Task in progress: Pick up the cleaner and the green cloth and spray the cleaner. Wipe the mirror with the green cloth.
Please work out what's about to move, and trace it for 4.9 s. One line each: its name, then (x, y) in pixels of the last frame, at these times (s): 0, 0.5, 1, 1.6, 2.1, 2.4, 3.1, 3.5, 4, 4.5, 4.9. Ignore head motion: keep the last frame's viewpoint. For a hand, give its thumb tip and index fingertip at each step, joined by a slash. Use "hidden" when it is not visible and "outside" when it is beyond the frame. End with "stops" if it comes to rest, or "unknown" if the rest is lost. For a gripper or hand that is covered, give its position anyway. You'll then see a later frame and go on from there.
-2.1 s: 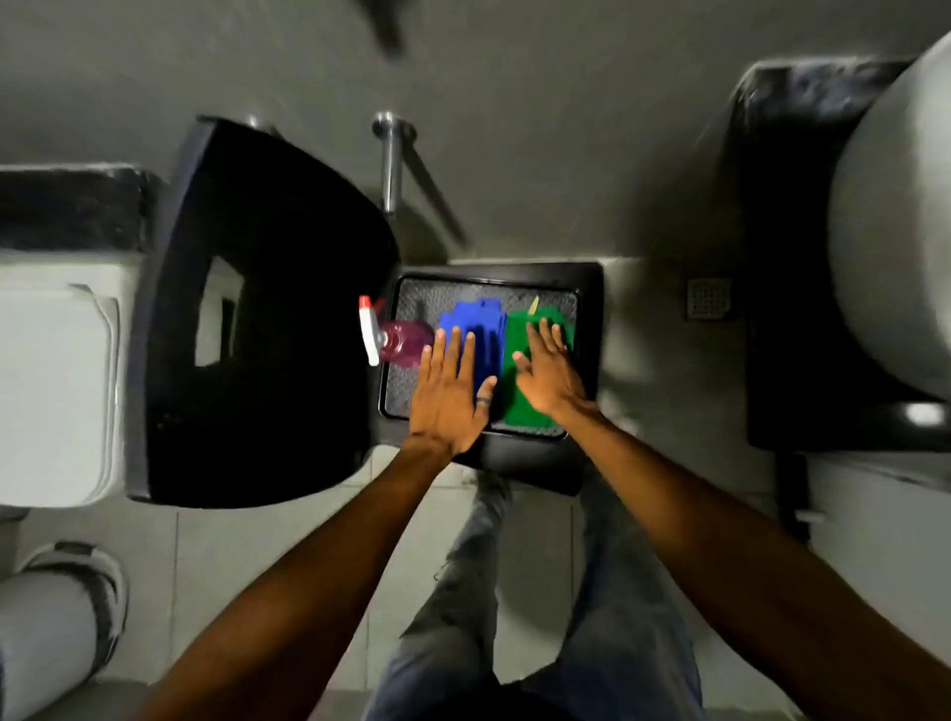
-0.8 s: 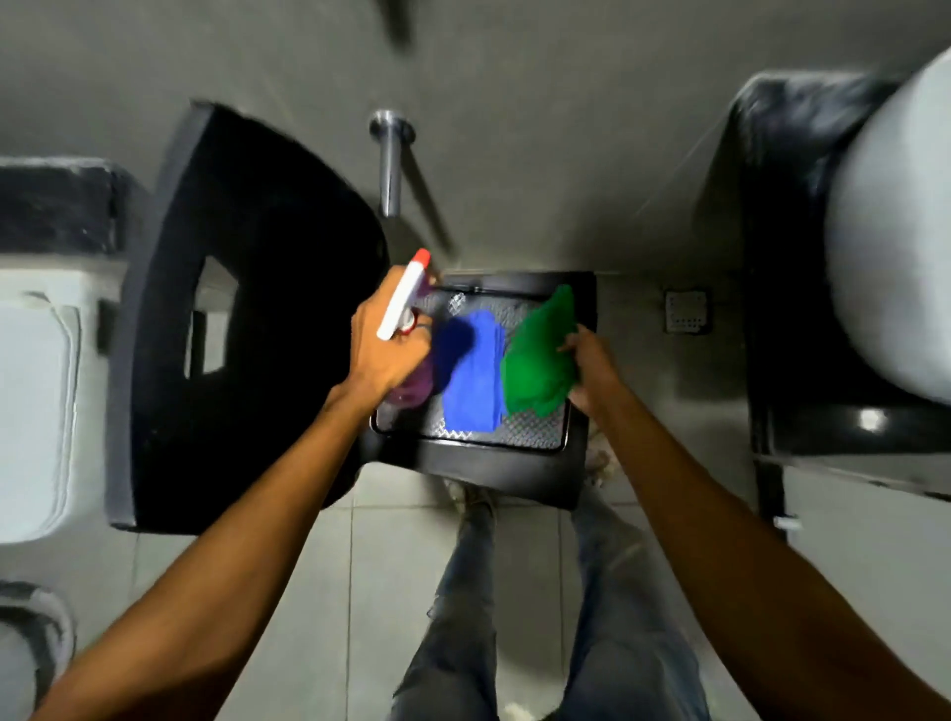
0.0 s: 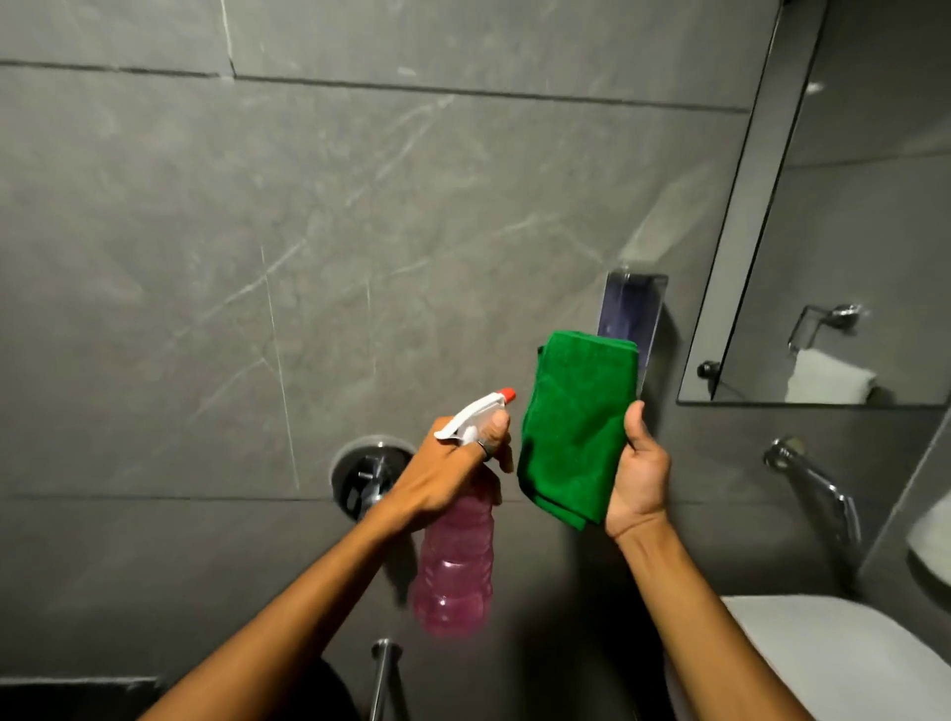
pink spray bottle: (458, 543) (438, 643) (480, 615) outside outside outside outside stops
green cloth: (578, 427) (607, 420) (615, 432) (572, 529) outside outside (640, 607) (782, 445) outside outside outside
left hand: (506, 412)/(519, 387) (517, 497)/(529, 472) (533, 459)/(541, 432) (449, 626)/(444, 587) outside outside (620, 644)/(613, 626) (728, 385)/(692, 360) (728, 47)/outside (709, 138)/(713, 69) (704, 136)/(712, 67)
right hand: (626, 404)/(573, 393) (654, 396)/(603, 384) (665, 406)/(610, 394) (611, 504)/(569, 499) (556, 712)/(515, 712) outside (700, 584)/(639, 575) (839, 434)/(777, 410) outside outside outside

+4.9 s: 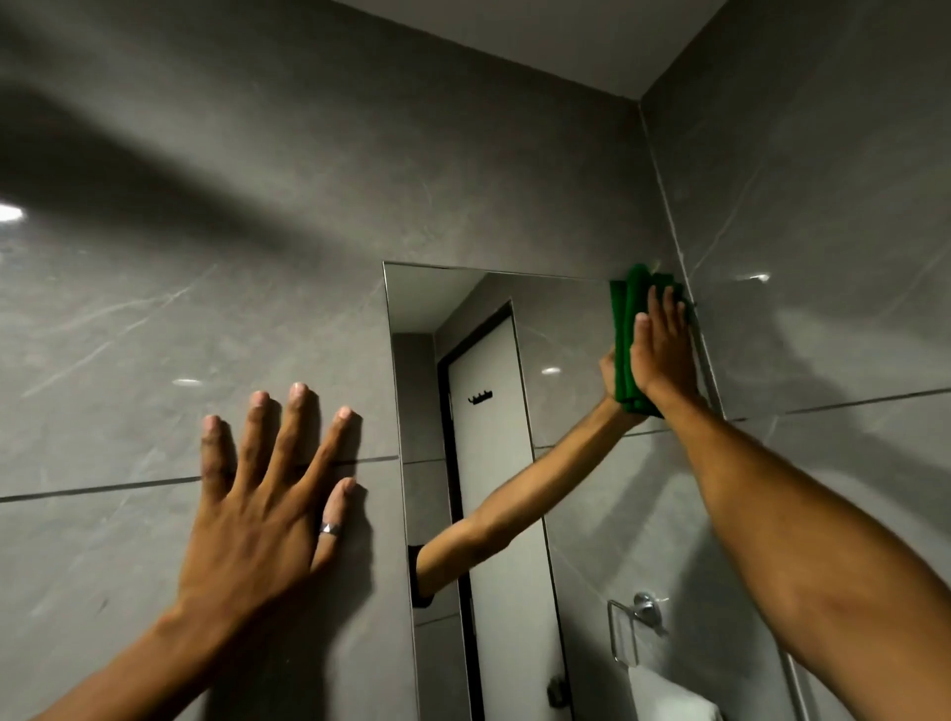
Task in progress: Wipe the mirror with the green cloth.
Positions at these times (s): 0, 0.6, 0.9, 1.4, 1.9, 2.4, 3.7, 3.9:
green cloth: (642, 336) (504, 365) (450, 472) (712, 536) (521, 612) (661, 698) outside hidden
left hand: (344, 492)/(332, 413) (348, 497)/(343, 412) (366, 554)/(356, 469) (380, 582)/(373, 488) (381, 582)/(374, 488) (386, 602)/(385, 503) outside unknown
right hand: (647, 316)/(659, 290) (472, 358)/(483, 310) (413, 503)/(411, 437) (711, 519)/(730, 488) (477, 627)/(502, 558) (647, 712)/(658, 641) outside unknown

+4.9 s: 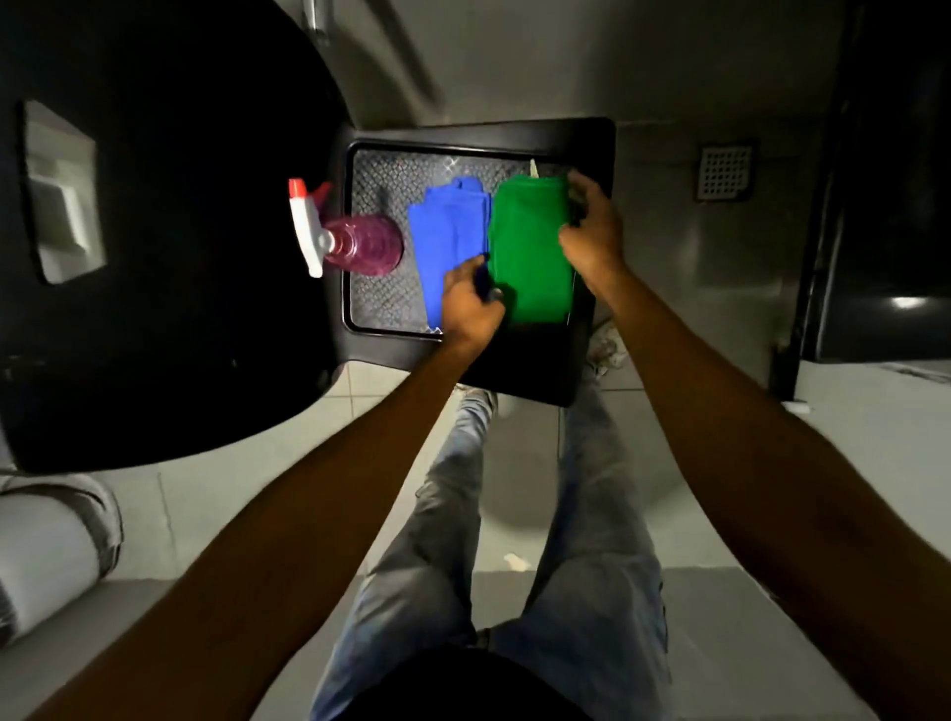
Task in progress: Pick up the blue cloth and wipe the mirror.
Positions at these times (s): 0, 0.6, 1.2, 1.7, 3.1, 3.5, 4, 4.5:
left hand: (495, 304)/(481, 276) (471, 255)/(464, 250) unknown
right hand: (567, 241)/(570, 188) (568, 278)/(551, 262) unknown

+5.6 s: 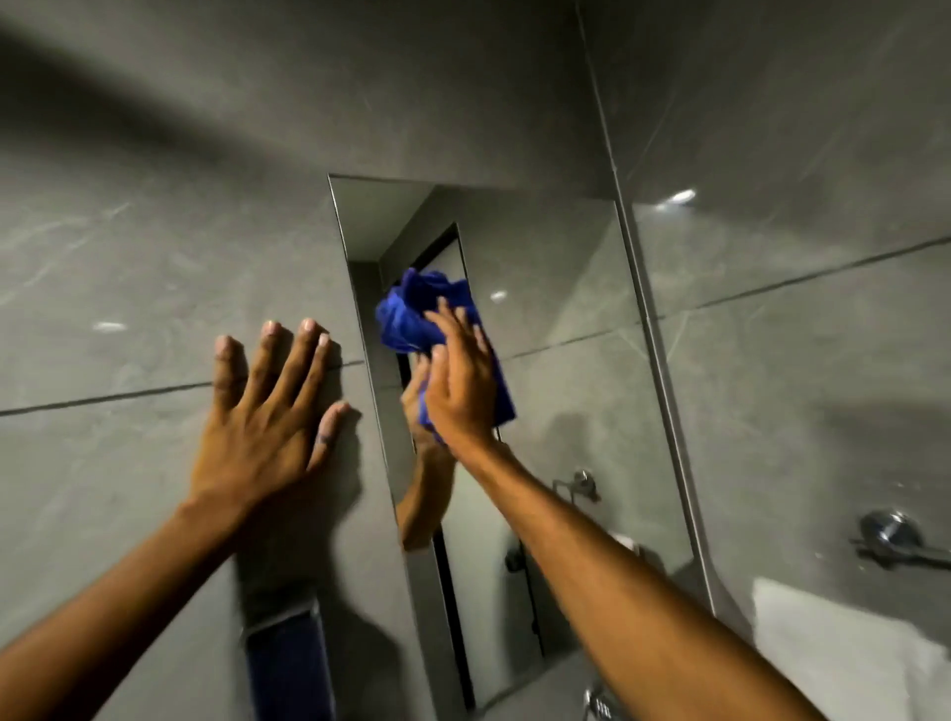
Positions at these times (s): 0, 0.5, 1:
blue cloth: (438, 342) outside hidden
left hand: (342, 413)/(317, 343) outside unknown
right hand: (439, 349)/(435, 313) outside unknown

